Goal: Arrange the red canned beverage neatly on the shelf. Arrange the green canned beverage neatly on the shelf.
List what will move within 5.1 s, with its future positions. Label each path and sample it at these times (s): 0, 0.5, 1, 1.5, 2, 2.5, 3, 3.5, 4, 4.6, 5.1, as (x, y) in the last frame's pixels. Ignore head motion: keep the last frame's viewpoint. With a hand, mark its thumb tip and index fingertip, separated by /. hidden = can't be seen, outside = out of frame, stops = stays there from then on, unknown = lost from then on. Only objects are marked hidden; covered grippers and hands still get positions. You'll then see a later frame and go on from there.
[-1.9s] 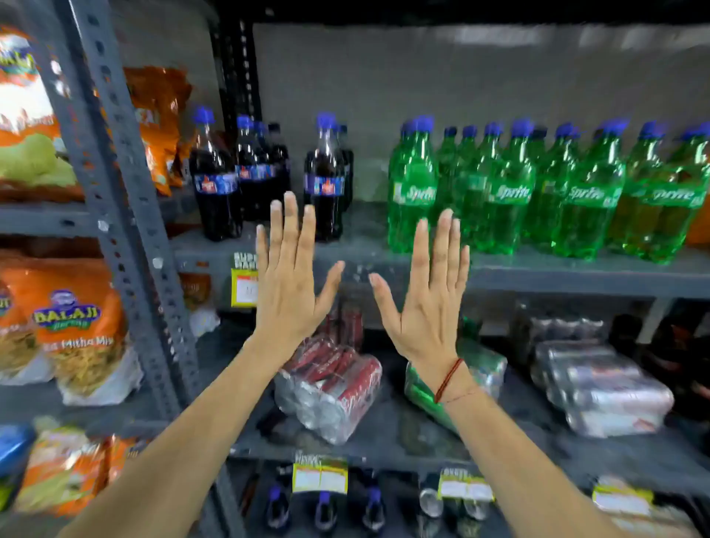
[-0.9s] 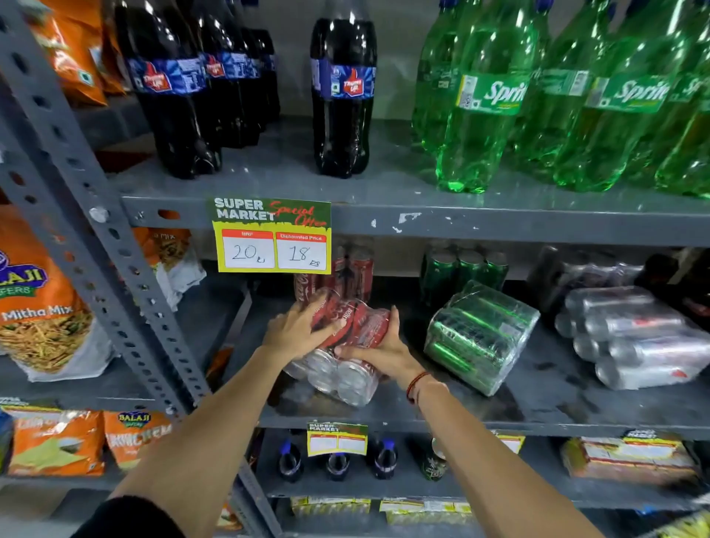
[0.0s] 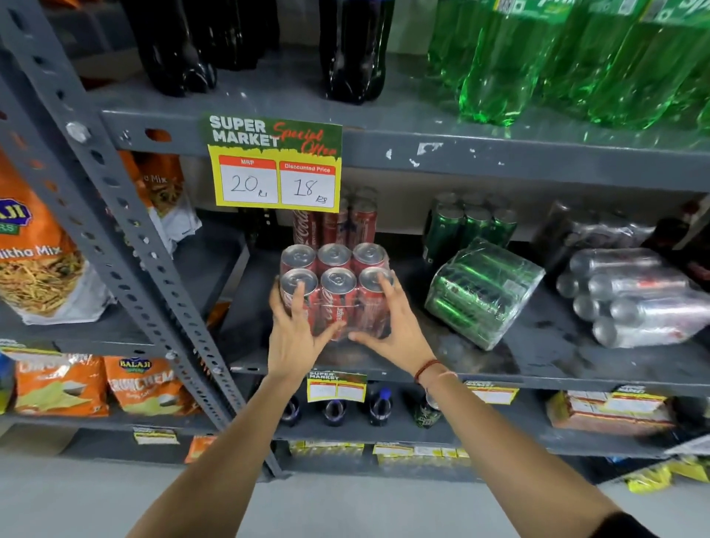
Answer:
red Coca-Cola can six-pack: (334, 288) (335, 289) (320, 287) (322, 288) (323, 283) (328, 282) (296, 289) stops
green can six-pack: (484, 293) (484, 293) (484, 293) (484, 293) (484, 293) (484, 293) (476, 289) (477, 291) (504, 285) (508, 297) (522, 300)
left hand: (343, 323)/(302, 276) (359, 283)/(291, 274) (309, 260)/(303, 237) (377, 308)/(296, 278) (301, 313)/(294, 249) (336, 287)/(307, 233) (523, 299)/(444, 264) (524, 299)/(441, 260) (519, 328)/(488, 245) (499, 352)/(485, 286) (547, 294)/(478, 270)
right hand: (348, 333)/(376, 270) (368, 246)/(365, 245) (330, 314)/(344, 285) (322, 259)/(327, 233) (331, 297)/(360, 267) (395, 272)/(417, 248) (496, 271)/(513, 247) (498, 277)/(497, 245) (519, 311)/(567, 256) (527, 343)/(569, 304) (571, 262)/(569, 244)

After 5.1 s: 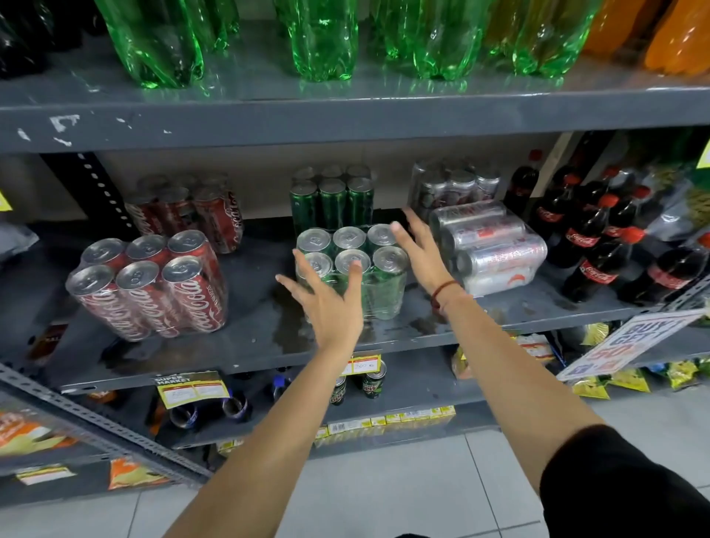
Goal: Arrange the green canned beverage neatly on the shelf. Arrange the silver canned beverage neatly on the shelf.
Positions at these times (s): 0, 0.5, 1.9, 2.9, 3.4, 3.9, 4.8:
green can six-pack: (353, 270) (343, 273) (339, 266) (337, 260) stops
silver Diet Coke can six-pack: (488, 247) (488, 247) (488, 247) (484, 250) (481, 258) (479, 253) (473, 253)
left hand: (359, 261)/(298, 247) (335, 252)/(307, 222) (325, 284)/(307, 230) (497, 230)/(476, 202) (485, 235)/(462, 208) (471, 256)/(436, 216) (509, 237)/(446, 213)
right hand: (390, 225)/(399, 206) (364, 266)/(375, 254) (343, 255)/(377, 239) (502, 237)/(551, 246) (503, 247)/(524, 244) (494, 260)/(522, 222) (521, 234)/(516, 222)

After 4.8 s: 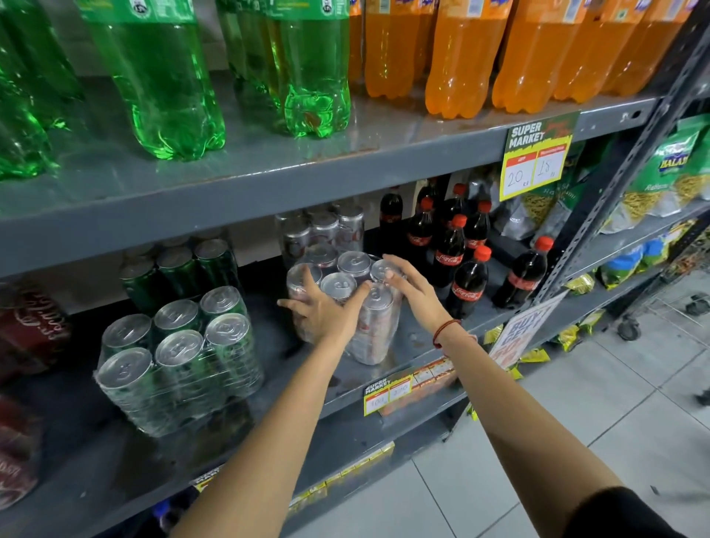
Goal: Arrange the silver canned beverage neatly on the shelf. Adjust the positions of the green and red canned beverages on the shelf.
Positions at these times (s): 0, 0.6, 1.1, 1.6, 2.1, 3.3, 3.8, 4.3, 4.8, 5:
green can six-pack: (180, 359) (180, 359) (180, 359) (180, 359) (180, 359) (180, 359) (180, 359) (185, 369) (190, 400) (188, 404)
silver Diet Coke can six-pack: (346, 302) (350, 298) (346, 292) (349, 289) (367, 307) (378, 314) (391, 309) stops
left hand: (372, 282)/(308, 265) (318, 265)/(306, 253) (366, 316)/(313, 274) (351, 318)/(313, 263) (369, 339)/(332, 282) (370, 354)/(322, 284) (181, 364)/(114, 303) (184, 402)/(130, 328) (190, 434)/(135, 350) (190, 437)/(135, 353)
right hand: (385, 275)/(380, 261) (365, 308)/(377, 278) (358, 269)/(367, 240) (374, 306)/(376, 245) (394, 327)/(393, 260) (401, 337)/(410, 264) (228, 355)/(249, 275) (206, 390)/(219, 308) (219, 419)/(226, 330) (219, 423)/(227, 333)

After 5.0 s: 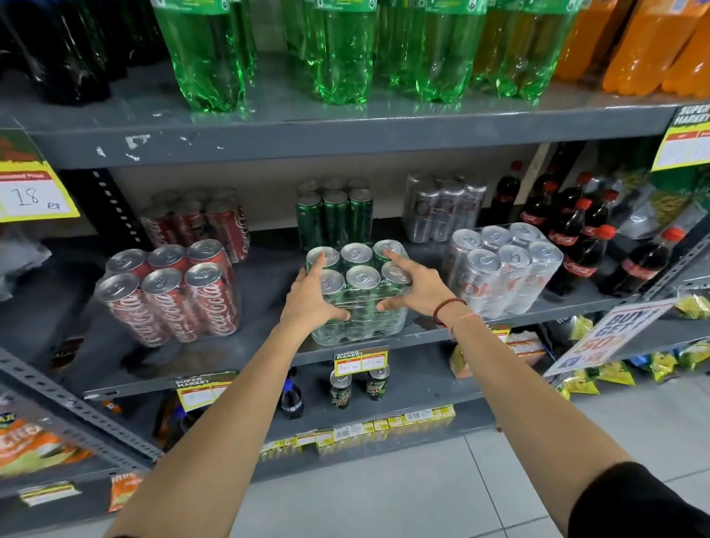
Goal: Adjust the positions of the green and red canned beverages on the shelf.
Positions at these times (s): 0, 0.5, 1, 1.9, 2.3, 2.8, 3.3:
red Coca-Cola can six-pack: (170, 293) (170, 293) (170, 293) (174, 296) (179, 312) (179, 318) (171, 320)
left hand: (352, 316)/(321, 251) (352, 315)/(322, 251) (266, 270)/(224, 218) (166, 318)/(135, 264) (166, 336)/(135, 277) (166, 343)/(129, 284) (150, 331)/(131, 279)
right hand: (376, 309)/(383, 251) (376, 309)/(385, 252) (318, 264)/(349, 209) (177, 313)/(206, 256) (181, 330)/(210, 271) (182, 337)/(207, 274) (171, 312)/(196, 264)

